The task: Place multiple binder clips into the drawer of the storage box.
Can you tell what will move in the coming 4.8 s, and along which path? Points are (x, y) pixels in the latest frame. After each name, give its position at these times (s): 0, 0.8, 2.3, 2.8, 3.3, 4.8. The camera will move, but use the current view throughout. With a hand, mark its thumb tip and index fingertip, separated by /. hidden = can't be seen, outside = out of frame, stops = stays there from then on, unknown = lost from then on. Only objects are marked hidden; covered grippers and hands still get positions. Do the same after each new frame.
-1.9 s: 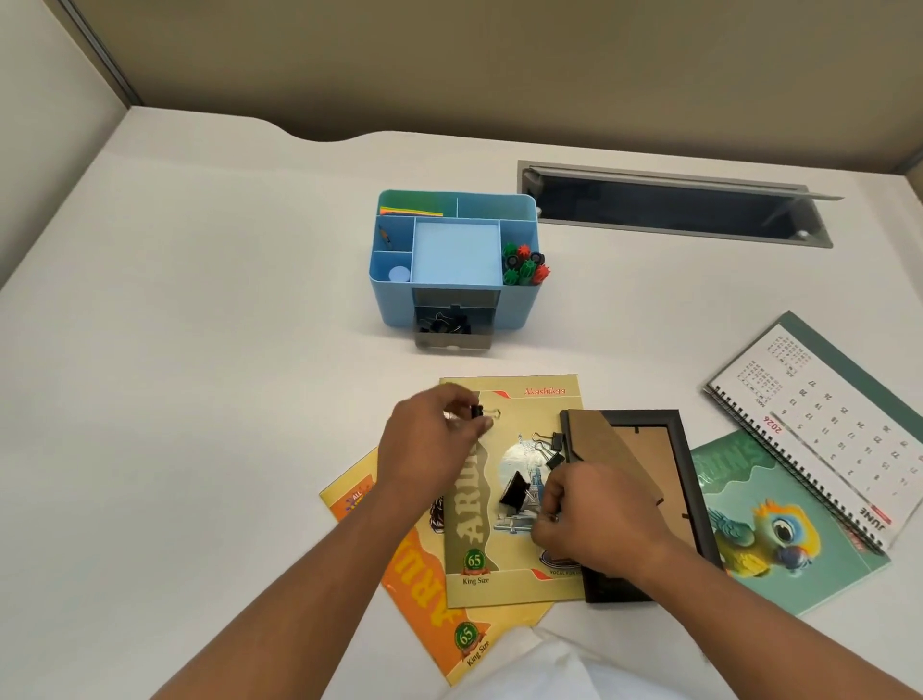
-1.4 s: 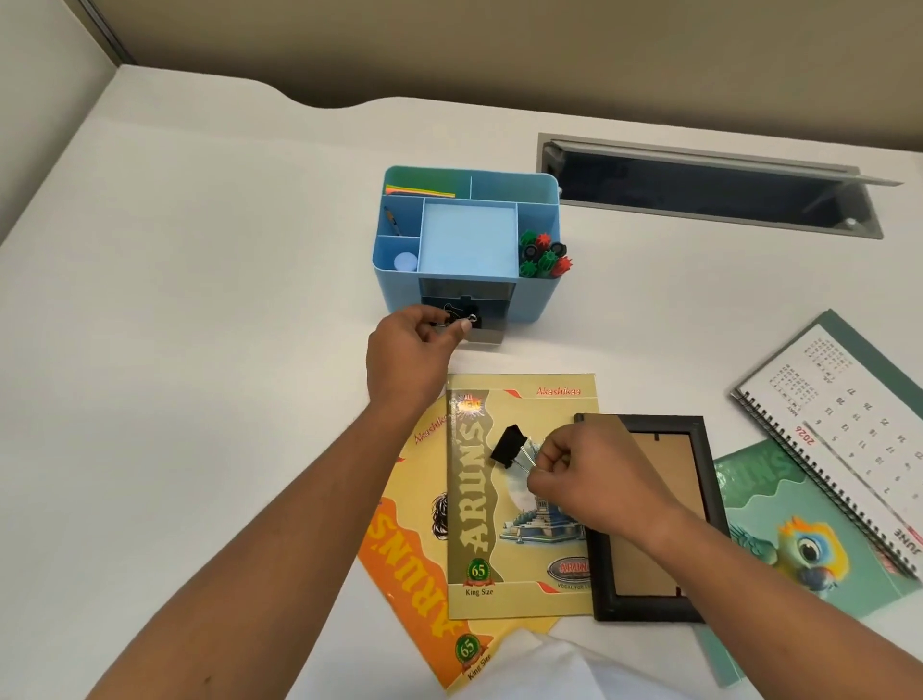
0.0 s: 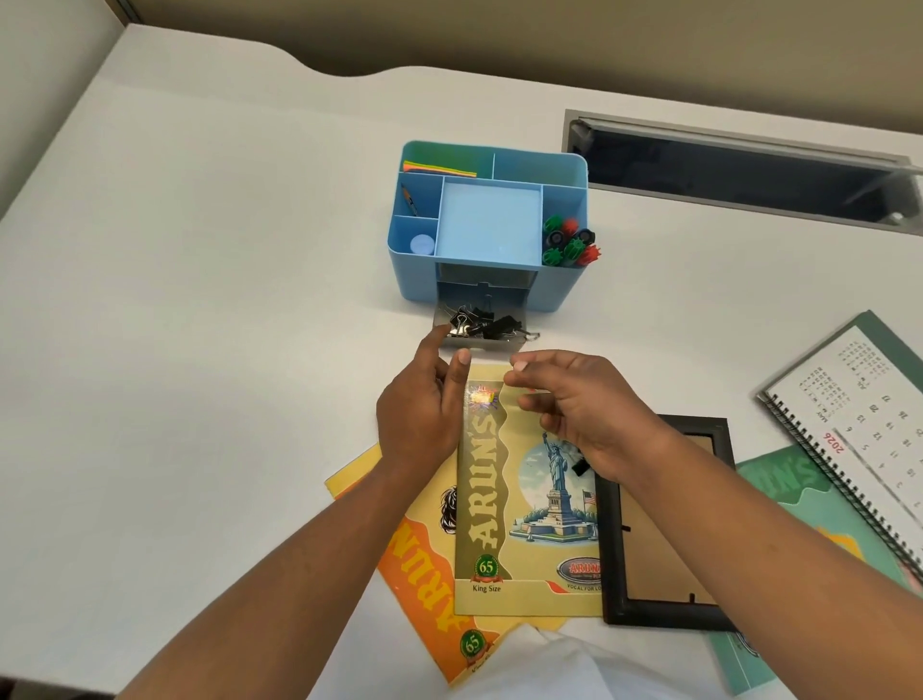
small black binder clip: (580, 466) (580, 466) hidden (513, 497) (482, 482) hidden
small black binder clip: (586, 449) (586, 449) (588, 452) (575, 460) (554, 487) hidden
left hand: (457, 348)/(442, 320) (463, 349)/(445, 323) (543, 496)/(536, 487) (520, 495)/(516, 483) (483, 496)/(480, 489) (477, 357)/(466, 330)
right hand: (509, 372)/(509, 364) (531, 370)/(523, 349) (582, 468)/(581, 426) (578, 456)/(566, 442) (528, 484)/(527, 482) (512, 360)/(514, 352)

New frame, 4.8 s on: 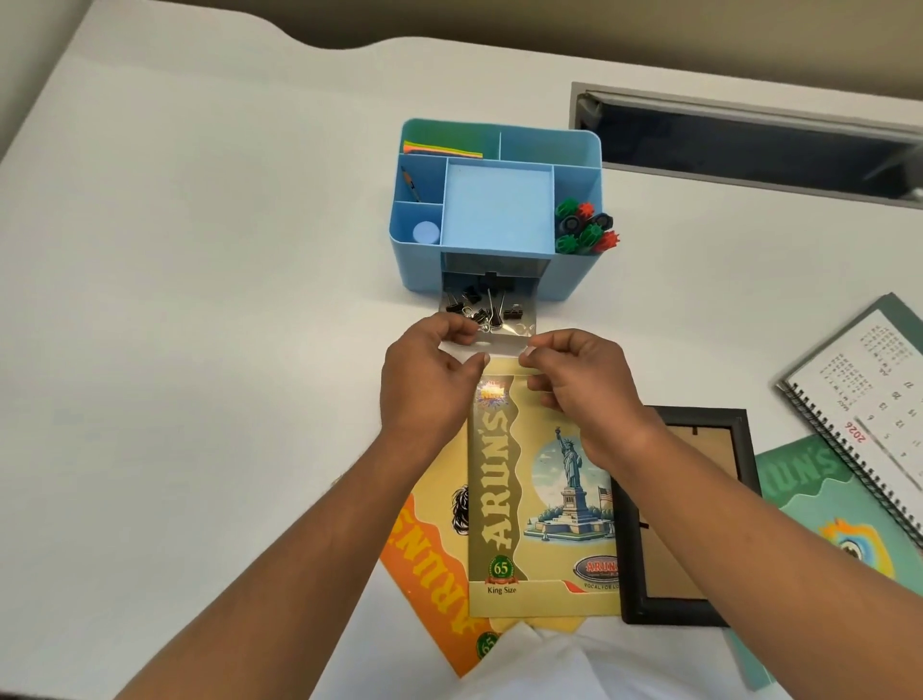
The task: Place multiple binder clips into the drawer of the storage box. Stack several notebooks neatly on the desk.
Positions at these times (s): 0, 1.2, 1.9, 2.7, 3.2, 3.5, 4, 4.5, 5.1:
translucent grey organizer drawer: (489, 318) (491, 305) (490, 283) (494, 268) (483, 214) stops
blue desk organizer: (496, 219) (496, 219) (496, 219) (499, 201) (489, 148) stops
left hand: (486, 352)/(474, 324) (502, 341)/(482, 313) (493, 322)/(476, 276) (424, 275)/(411, 213) (428, 212)/(402, 152) (428, 243)/(378, 193) (519, 450)/(485, 384) (523, 496)/(493, 430) (558, 513)/(492, 426)
right hand: (523, 354)/(525, 345) (518, 350)/(523, 324) (547, 342)/(543, 312) (557, 289)/(583, 224) (530, 240)/(561, 180) (548, 253)/(584, 190) (728, 415)/(731, 382) (765, 514)/(760, 460) (758, 514)/(753, 460)

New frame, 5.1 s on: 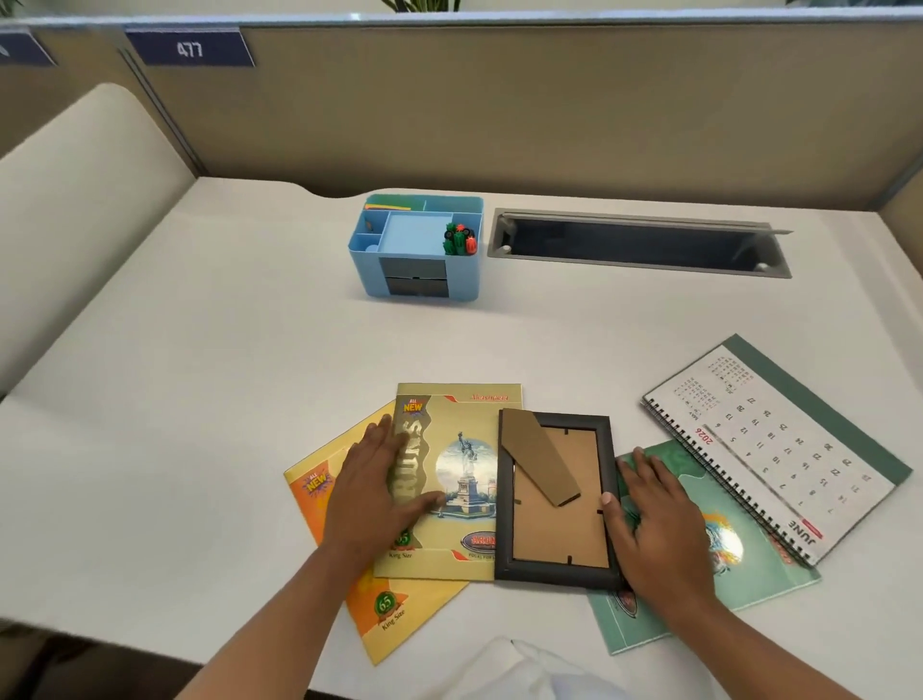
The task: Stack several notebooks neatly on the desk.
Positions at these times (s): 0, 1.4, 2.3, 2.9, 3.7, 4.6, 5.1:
olive Statue of Liberty notebook: (453, 479) (409, 511) (444, 467) (465, 463) (404, 459) (424, 434) (430, 443)
yellow-orange notebook: (325, 498) (311, 494) (387, 539) (417, 560) (393, 581) (386, 567) (406, 569)
green parrot notebook: (714, 543) (714, 543) (714, 543) (714, 543) (714, 543) (688, 549) (687, 546)
left hand: (445, 490)/(404, 427) (376, 517)/(350, 536) (447, 468)/(356, 471) (469, 470)/(408, 459) (358, 471)/(360, 451) (358, 437)/(368, 416) (375, 445)/(381, 425)
right hand: (607, 493)/(618, 459) (605, 497)/(615, 462) (606, 496)/(617, 461) (608, 498)/(617, 464) (607, 496)/(618, 461) (677, 566)/(746, 622) (659, 531)/(744, 582)

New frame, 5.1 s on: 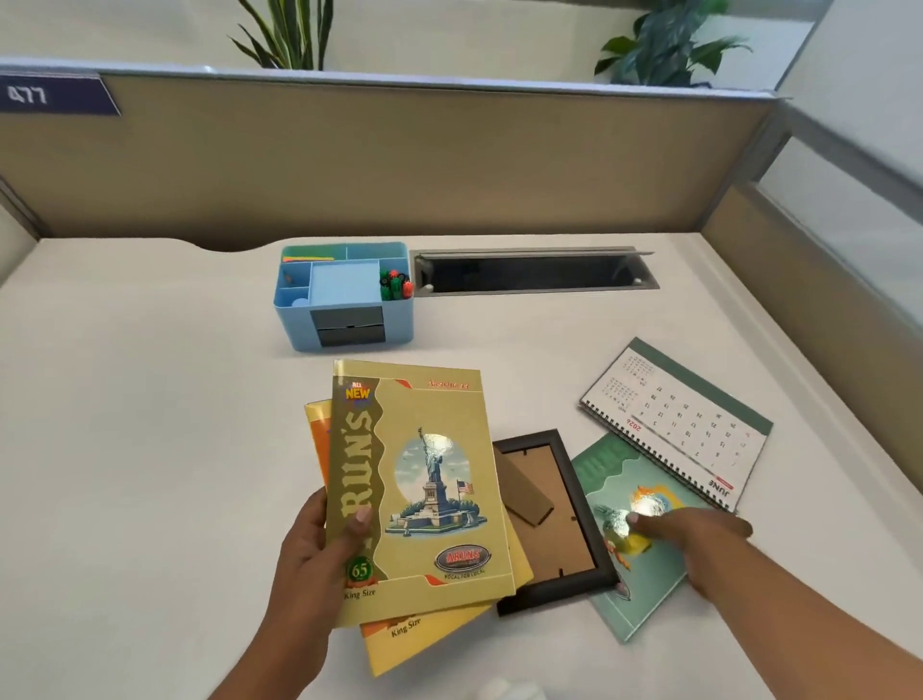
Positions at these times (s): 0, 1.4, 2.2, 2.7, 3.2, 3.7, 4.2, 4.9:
olive Statue of Liberty notebook: (418, 491) (422, 499) (421, 519) (423, 521) (423, 518) (422, 514) (436, 452) hidden
yellow-orange notebook: (418, 631) (449, 628) (448, 638) (451, 637) (449, 636) (445, 631) (436, 597) (442, 501)
green parrot notebook: (637, 527) (635, 503) (649, 508) (646, 512) (660, 544) (704, 538) (739, 465) (526, 525)
spiral desk calendar: (676, 420) (676, 420) (676, 420) (688, 392) (715, 408) (678, 400) stops
left hand: (369, 507)/(369, 484) (380, 523)/(374, 501) (381, 546)/(377, 526) (378, 543)/(372, 524) (384, 540)/(381, 524) (383, 536)/(374, 507) (395, 486)/(388, 449) (474, 526)/(483, 498)
right hand: (619, 520)/(687, 544) (622, 489)/(567, 430) (653, 527)/(589, 432) (649, 521)/(609, 436) (661, 547)/(648, 473) (694, 454)/(694, 462) (796, 412)/(785, 388) (469, 486)/(446, 419)

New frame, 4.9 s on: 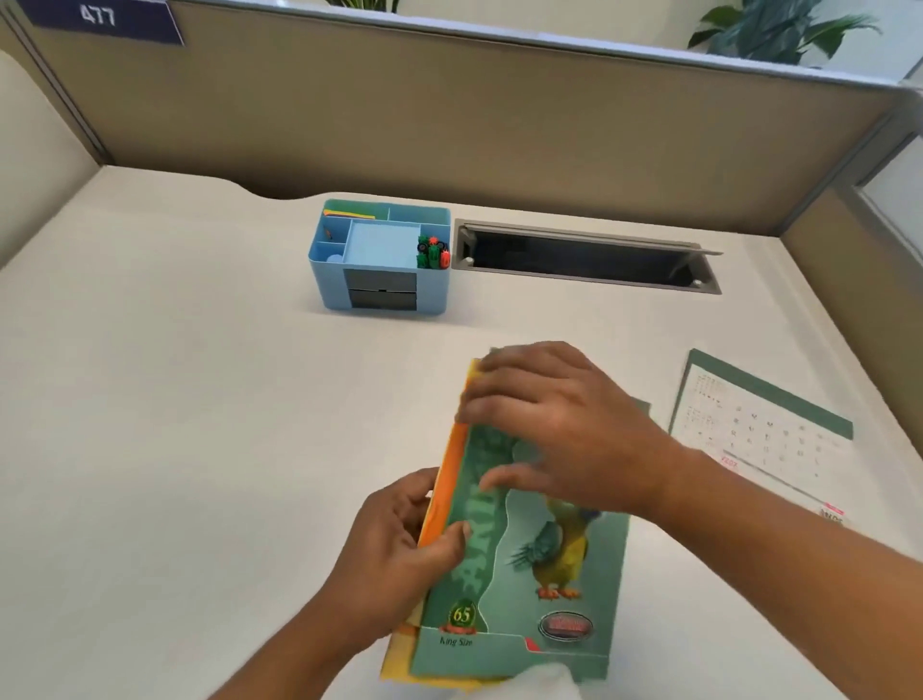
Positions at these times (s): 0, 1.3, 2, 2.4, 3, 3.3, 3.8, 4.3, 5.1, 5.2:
olive Statue of Liberty notebook: hidden (398, 427) (388, 447) (405, 450) hidden hidden hidden hidden hidden hidden
yellow-orange notebook: (443, 491) (407, 400) (407, 431) (421, 441) (409, 435) hidden hidden hidden hidden hidden
green parrot notebook: (529, 531) (391, 464) (394, 481) (413, 474) (403, 474) (383, 448) (361, 413) (360, 410) (360, 401) (360, 401)
left hand: (473, 523)/(487, 495) (355, 458)/(326, 416) (287, 417)/(328, 428) (372, 488)/(366, 470) (361, 496)/(349, 467) (325, 472)/(319, 451) (313, 421)/(311, 415) (309, 418)/(292, 396) (304, 487)/(297, 433) (305, 487)/(295, 433)
right hand: (474, 480)/(460, 405) (431, 437)/(422, 401) (472, 380)/(426, 417) (481, 435)/(441, 436) (436, 492)/(430, 459) (435, 481)/(440, 451) (419, 433)/(410, 421) (420, 443)/(415, 427) (398, 480)/(417, 414) (402, 482)/(416, 413)

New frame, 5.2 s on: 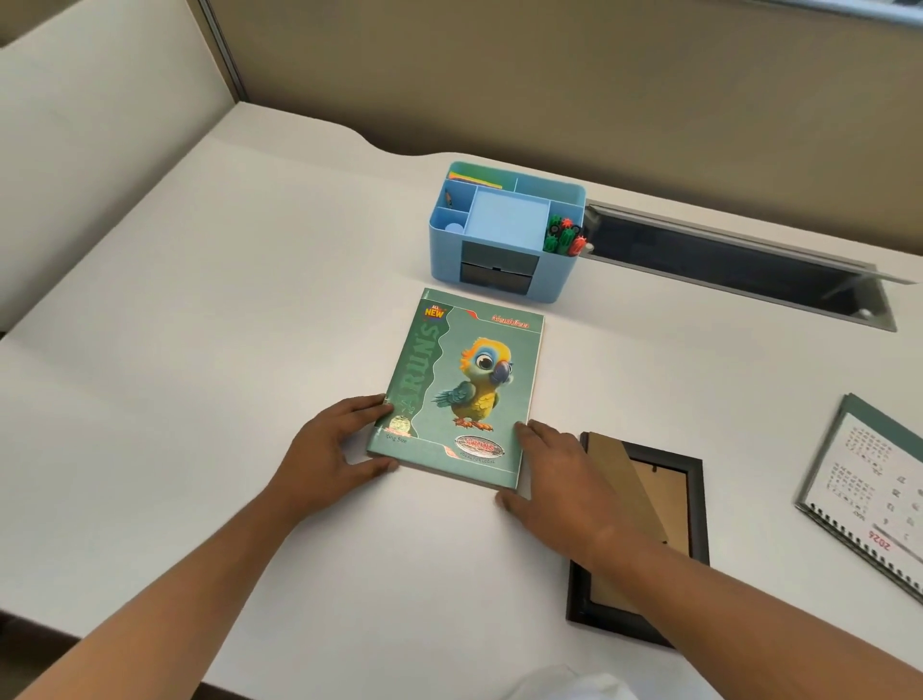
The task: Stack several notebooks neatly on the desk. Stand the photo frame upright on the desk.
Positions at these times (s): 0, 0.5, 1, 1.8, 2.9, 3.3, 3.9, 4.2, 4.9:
black photo frame: (640, 530) (640, 530) (640, 530) (640, 530) (640, 537) (662, 541) (688, 523) (697, 521) (661, 419)
left hand: (397, 463)/(393, 405) (444, 533)/(405, 485) (550, 532)/(536, 472) (405, 463)/(367, 424) (609, 582)/(567, 561) (617, 567)/(616, 598) (645, 493)/(617, 479) (650, 495)/(619, 453) (650, 358)/(638, 357)
right hand: (496, 481)/(518, 410) (674, 565)/(688, 526) (694, 603)/(718, 570) (491, 515)/(497, 461) (686, 629)/(698, 615) (723, 614)/(722, 578) (760, 591)/(771, 560) (844, 594)/(771, 525) (747, 439)/(731, 429)

